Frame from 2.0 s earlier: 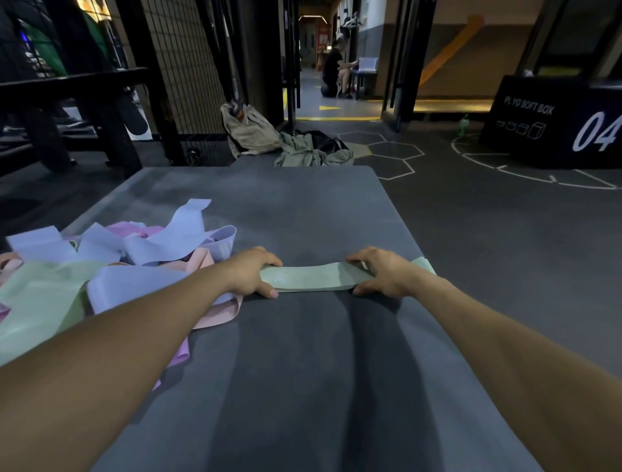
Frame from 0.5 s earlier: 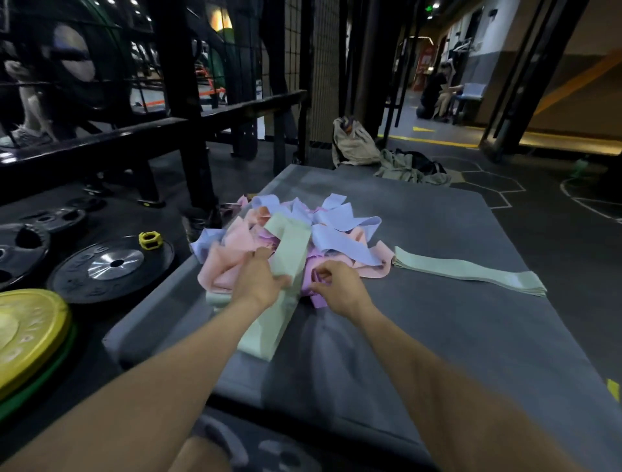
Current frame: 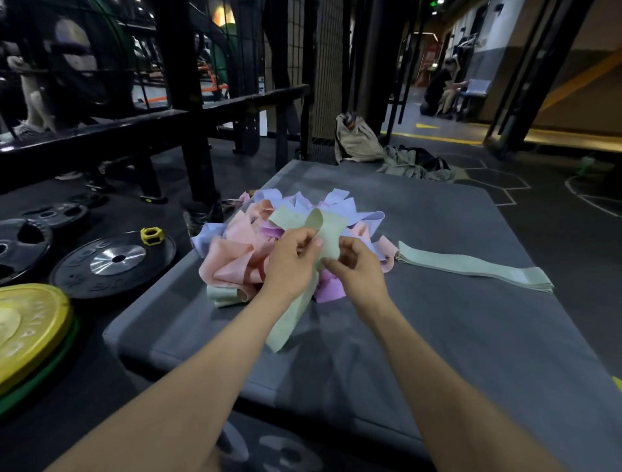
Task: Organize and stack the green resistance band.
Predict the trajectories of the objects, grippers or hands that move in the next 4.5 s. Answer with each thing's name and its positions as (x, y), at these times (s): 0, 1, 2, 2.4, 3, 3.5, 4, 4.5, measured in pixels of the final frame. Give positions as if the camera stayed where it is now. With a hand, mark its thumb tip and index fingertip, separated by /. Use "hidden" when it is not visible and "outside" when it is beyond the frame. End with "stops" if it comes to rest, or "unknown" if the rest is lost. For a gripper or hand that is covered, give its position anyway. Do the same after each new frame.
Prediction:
green resistance band: (306, 277) (315, 257) (340, 287) (349, 310) (368, 294) (360, 322) (357, 350) (361, 348)
left hand: (318, 238)/(323, 242) (356, 260)/(365, 265) (273, 233)/(281, 228) (294, 268)/(289, 269) (293, 267)/(303, 249) (263, 302)/(282, 305) (260, 321)/(256, 303) (265, 319)/(252, 305)
right hand: (325, 261)/(330, 245) (363, 258)/(356, 250) (398, 272)/(417, 292) (406, 304)/(407, 312) (454, 304)/(448, 299) (451, 340)/(439, 335) (463, 349)/(459, 349) (463, 348)/(474, 347)

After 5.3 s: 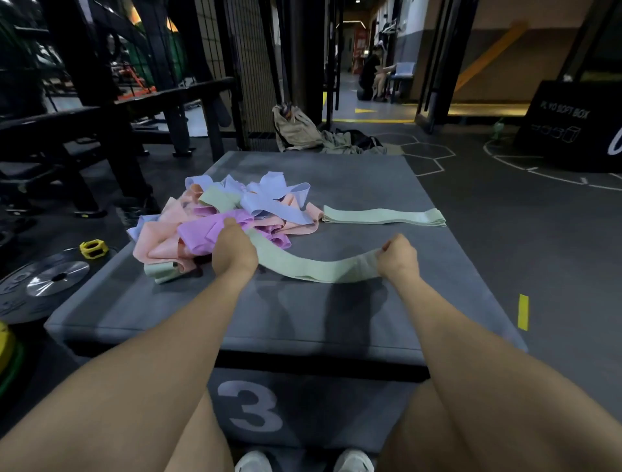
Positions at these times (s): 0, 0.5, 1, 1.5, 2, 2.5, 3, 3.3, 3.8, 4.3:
green resistance band: (316, 270) (370, 206) (384, 204) (381, 208) (372, 208) (369, 208) (379, 206) stops
green resistance band: (221, 199) (221, 199) (221, 199) (221, 199) (221, 199) (221, 199) (221, 199) (221, 199) (221, 197) (207, 165)
purple resistance band: (206, 234) (206, 234) (206, 234) (206, 234) (206, 234) (206, 234) (206, 234) (206, 234) (206, 234) (225, 226)
left hand: (235, 237)/(229, 226) (296, 193)/(296, 187) (324, 199)/(320, 197) (330, 204)/(323, 193) (338, 226)/(338, 212) (332, 226)/(334, 211) (301, 196)/(304, 188) (229, 194)/(235, 180) (205, 193)/(210, 196) (178, 132)/(185, 132)
right hand: (388, 252)/(390, 249) (433, 200)/(433, 200) (440, 205)/(440, 204) (427, 203)/(432, 193) (375, 223)/(375, 205) (376, 225)/(375, 205) (329, 200)/(330, 187) (263, 193)/(265, 187) (224, 204)/(233, 198) (205, 139)/(205, 139)

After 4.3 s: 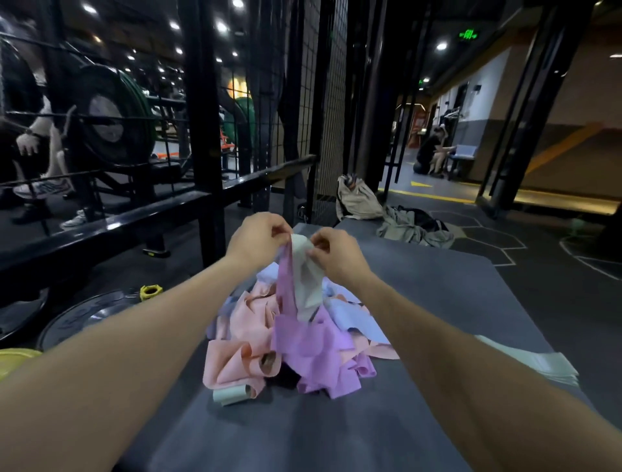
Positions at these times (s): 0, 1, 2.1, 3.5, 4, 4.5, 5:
green resistance band: (306, 275) (381, 306) (440, 426) (531, 436) (527, 434) (514, 350) (490, 344)
purple resistance band: (303, 336) (324, 421) stops
left hand: (283, 236)/(291, 238) (386, 270)/(385, 276) (429, 326)/(417, 347) (406, 381)/(416, 388) (415, 408)/(403, 395) (418, 306)/(414, 301) (406, 311)/(399, 312)
right hand: (310, 249)/(309, 247) (410, 221)/(422, 223) (457, 360)/(462, 361) outside/(601, 388) outside/(607, 405) outside/(615, 365) (576, 354)/(572, 358)

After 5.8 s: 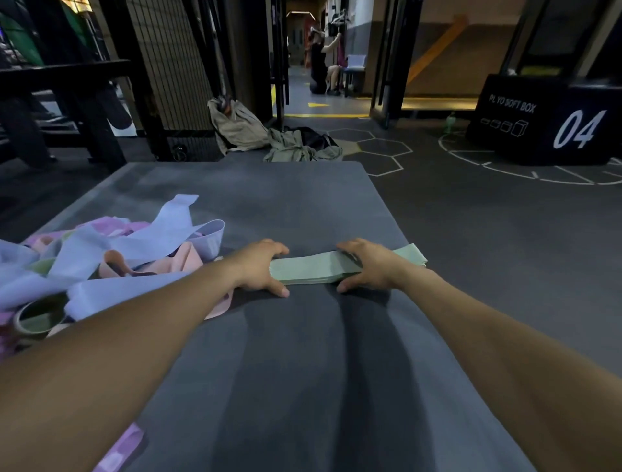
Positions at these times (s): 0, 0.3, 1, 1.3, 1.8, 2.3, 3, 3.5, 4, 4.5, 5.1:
green resistance band: (328, 266) (324, 267) (300, 327) stops
green resistance band: (41, 315) (41, 315) (41, 315) (41, 315) (16, 317) outside (129, 341) (133, 422) (153, 386) (125, 388) (121, 398)
left hand: (288, 291)/(287, 247) (286, 286)/(287, 256) (135, 260)/(143, 240) outside/(7, 287) outside outside outside (83, 320)/(61, 359) (6, 353)/(5, 361) outside outside
right hand: (336, 288)/(337, 241) (338, 284)/(334, 245) (182, 270)/(179, 265) (26, 310)/(38, 300) (13, 292)/(1, 303) outside (110, 161)/(85, 161) (95, 366)/(144, 375) (230, 356)/(237, 361) (207, 342)/(239, 386) (253, 377)/(263, 409)

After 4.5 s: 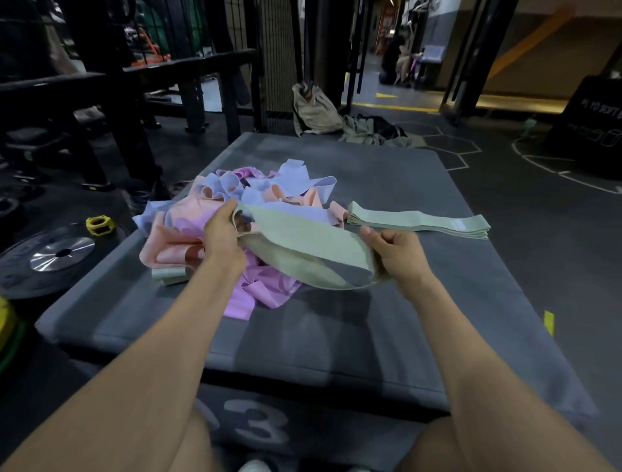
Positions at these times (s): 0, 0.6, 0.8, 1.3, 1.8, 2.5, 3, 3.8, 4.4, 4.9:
green resistance band: (309, 248) (302, 257) (302, 258) (312, 258) (331, 292) (321, 283) (313, 263) (368, 199) (419, 208) (420, 213)
left hand: (239, 199)/(248, 206) (233, 214)/(235, 220) (233, 224)/(238, 231) (244, 223)/(247, 233) (263, 255)/(259, 240) (321, 252)/(330, 248) (317, 206)/(310, 219) (300, 147)/(304, 148) (347, 177)/(350, 186) (361, 188)/(358, 190)
right hand: (360, 229)/(381, 249) (373, 261)/(380, 276) (371, 244)/(365, 249) (378, 244)/(386, 265) (383, 274)/(388, 264) (337, 241)/(338, 241) (323, 225)/(329, 239) (427, 261)/(448, 257) (482, 212)/(488, 213) (480, 214)/(486, 212)

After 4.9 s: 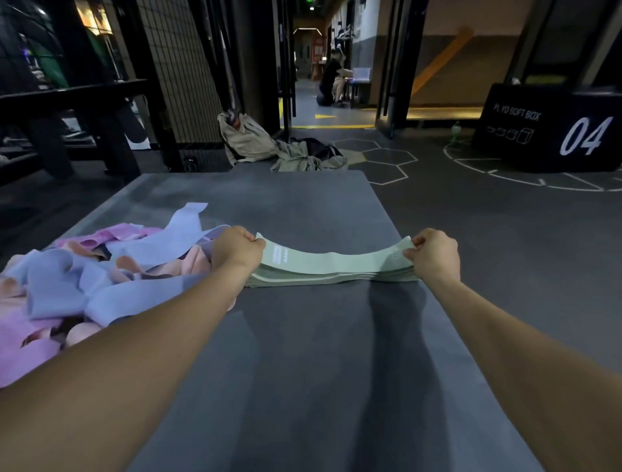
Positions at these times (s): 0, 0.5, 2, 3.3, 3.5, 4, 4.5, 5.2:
green resistance band: (333, 262) (336, 264) (321, 268) (342, 264) stops
purple resistance band: (21, 346) (21, 346) (21, 346) (21, 346) (21, 346) (33, 372) outside outside
left hand: (256, 238)/(254, 240) (259, 259)/(247, 244) (268, 287)/(267, 255) (222, 259)/(228, 249) (158, 258)/(164, 247) (3, 364)/(16, 327) outside outside
right hand: (407, 249)/(414, 245) (405, 248)/(412, 237) (324, 279)/(325, 248) (234, 266)/(244, 243) (178, 268)/(183, 249) (37, 318)/(41, 298) outside outside

